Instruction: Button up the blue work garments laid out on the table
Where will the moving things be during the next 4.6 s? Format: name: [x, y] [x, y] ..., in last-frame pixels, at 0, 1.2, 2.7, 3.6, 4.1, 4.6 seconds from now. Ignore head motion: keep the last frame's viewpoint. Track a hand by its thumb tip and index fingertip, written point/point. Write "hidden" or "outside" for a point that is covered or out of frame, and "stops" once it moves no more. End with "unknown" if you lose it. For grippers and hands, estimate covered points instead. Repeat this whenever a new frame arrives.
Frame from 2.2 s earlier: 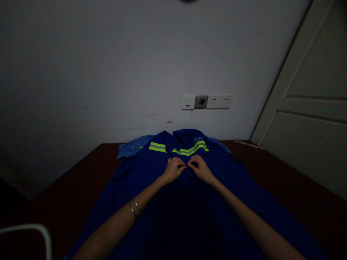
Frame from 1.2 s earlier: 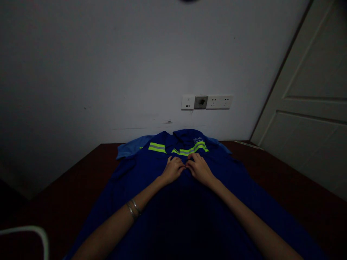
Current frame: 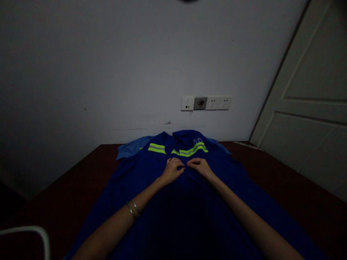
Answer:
dark blue work shirt with reflective stripes: [185, 193] [188, 199] [184, 204] [187, 211] [188, 207] [188, 204]
left hand: [184, 169]/[186, 167] [188, 197]/[189, 196] [179, 196]/[182, 196] [179, 197]/[182, 197] [182, 196]/[185, 195] [187, 194]/[190, 195]
right hand: [189, 164]/[187, 164] [193, 154]/[190, 154] [200, 191]/[194, 188] [203, 199]/[202, 200] [203, 194]/[202, 196] [203, 186]/[199, 190]

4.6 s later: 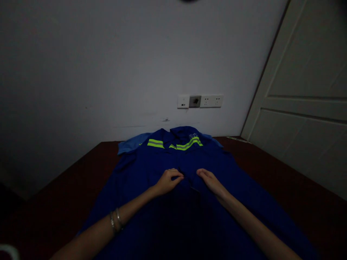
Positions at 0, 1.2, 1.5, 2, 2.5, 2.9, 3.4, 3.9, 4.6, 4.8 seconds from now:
right hand: [197, 171]/[194, 175] [188, 179]/[187, 175] [194, 176]/[189, 173] [191, 176]/[188, 172] [190, 175]/[188, 172] [191, 175]/[187, 173] [192, 173]/[188, 173] [192, 174]/[187, 173] [195, 177]/[188, 177] [192, 179]/[188, 176]

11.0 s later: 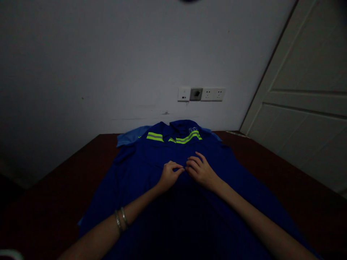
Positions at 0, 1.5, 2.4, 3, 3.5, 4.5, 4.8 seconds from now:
dark blue work shirt with reflective stripes: [184, 180] [185, 184] [187, 198] [189, 200] [190, 208] [191, 206] [190, 202]
left hand: [184, 169]/[184, 169] [183, 173]/[184, 166] [194, 210]/[193, 202] [193, 206]/[192, 206] [185, 216]/[188, 211] [181, 206]/[184, 204] [177, 207]/[182, 206]
right hand: [188, 170]/[187, 170] [200, 172]/[194, 168] [219, 203]/[210, 198] [217, 212]/[209, 209] [200, 225]/[192, 206] [208, 205]/[200, 200] [204, 214]/[199, 214]

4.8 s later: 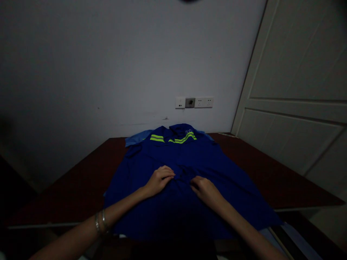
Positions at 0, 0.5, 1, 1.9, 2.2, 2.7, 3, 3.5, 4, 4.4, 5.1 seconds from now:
left hand: [174, 177]/[177, 177] [175, 177]/[178, 177] [175, 178]/[178, 178] [180, 178]/[183, 177] [179, 178]/[182, 178] [178, 173]/[182, 173] [178, 170]/[181, 171] [183, 172]/[186, 173] [182, 169]/[184, 169] stops
right hand: [194, 185]/[191, 186] [192, 182]/[193, 181] [195, 179]/[191, 180] [197, 175]/[196, 174] [193, 180]/[194, 176] [200, 172]/[199, 175] [200, 160]/[197, 161] [193, 166]/[189, 167] [187, 161]/[184, 162] stops

